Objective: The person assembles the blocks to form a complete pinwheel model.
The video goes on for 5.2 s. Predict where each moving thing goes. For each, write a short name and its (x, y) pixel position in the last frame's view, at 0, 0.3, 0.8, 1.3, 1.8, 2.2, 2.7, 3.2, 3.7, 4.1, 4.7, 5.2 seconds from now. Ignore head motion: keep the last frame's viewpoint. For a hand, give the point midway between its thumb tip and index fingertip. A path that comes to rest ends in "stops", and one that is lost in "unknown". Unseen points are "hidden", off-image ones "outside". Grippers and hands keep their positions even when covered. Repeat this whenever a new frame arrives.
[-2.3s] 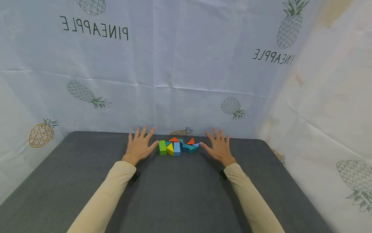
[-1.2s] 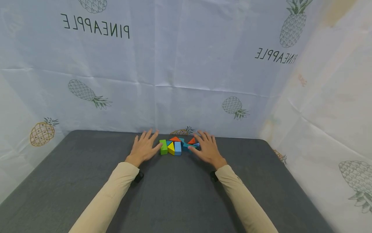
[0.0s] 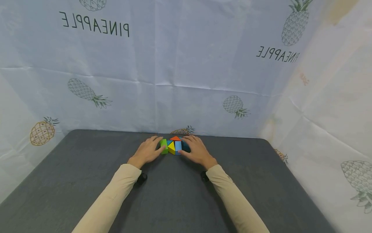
green rectangular block: (164, 146) (164, 146) (164, 146) (164, 146) (165, 147) (164, 147) (163, 149) (166, 152) (168, 154) (169, 156) (173, 160) (173, 164)
light blue rectangular block: (178, 148) (178, 148) (178, 148) (178, 148) (179, 148) (179, 149) (181, 151) (183, 155) (183, 163) (184, 168) (185, 174) (185, 178)
left hand: (163, 143) (163, 144) (163, 146) (163, 147) (163, 148) (162, 149) (161, 150) (163, 152) (166, 154) (168, 158) (172, 162) (172, 166)
right hand: (179, 146) (177, 148) (176, 148) (176, 149) (176, 150) (177, 151) (178, 153) (179, 158) (180, 165) (181, 170) (182, 177) (182, 180)

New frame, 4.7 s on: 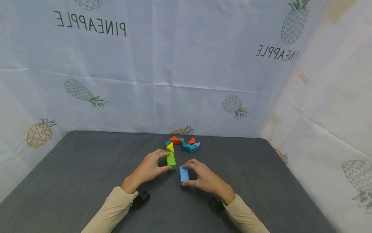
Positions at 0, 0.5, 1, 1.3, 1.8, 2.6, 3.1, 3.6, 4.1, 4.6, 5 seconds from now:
green rectangular block: (171, 161) (172, 165) (171, 167) (173, 167) (175, 166) (178, 166) stops
light blue rectangular block: (184, 175) (184, 179) (184, 180) (184, 181) (182, 182) stops
left hand: (170, 163) (171, 167) (170, 169) (170, 170) (173, 170) (175, 170) (176, 170) (177, 171) (177, 171) (178, 177) (179, 178)

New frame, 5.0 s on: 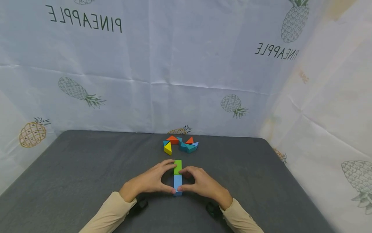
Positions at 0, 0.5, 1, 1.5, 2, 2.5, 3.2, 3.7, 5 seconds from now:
right hand: (177, 183) (177, 183) (181, 176) (184, 165) (184, 157) (184, 153) (182, 150) (181, 148) (178, 151)

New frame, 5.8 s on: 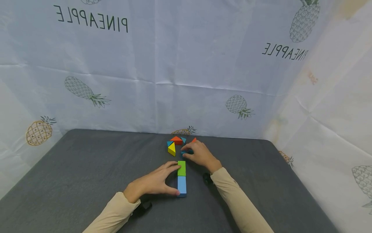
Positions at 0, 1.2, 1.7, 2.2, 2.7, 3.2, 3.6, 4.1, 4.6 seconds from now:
right hand: (181, 155) (180, 159) (179, 160) (179, 160) (179, 159) (186, 153) (190, 153) (193, 154) (194, 155)

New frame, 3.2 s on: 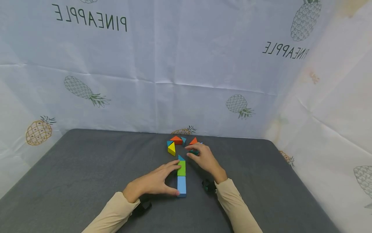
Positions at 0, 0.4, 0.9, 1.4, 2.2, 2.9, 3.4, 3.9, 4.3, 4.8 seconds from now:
light blue rectangular block: (181, 186) (181, 186) (181, 186) (181, 186) (181, 186) (181, 186) (181, 186) (182, 188) (182, 190) (184, 194)
teal triangular block: (195, 151) (195, 151) (194, 152) (194, 152) (192, 153) (186, 155) (185, 156) (185, 157) (186, 159) (186, 162)
right hand: (186, 153) (190, 153) (193, 153) (194, 155) (191, 156) (186, 157) (184, 158) (183, 159) (184, 161) (185, 164)

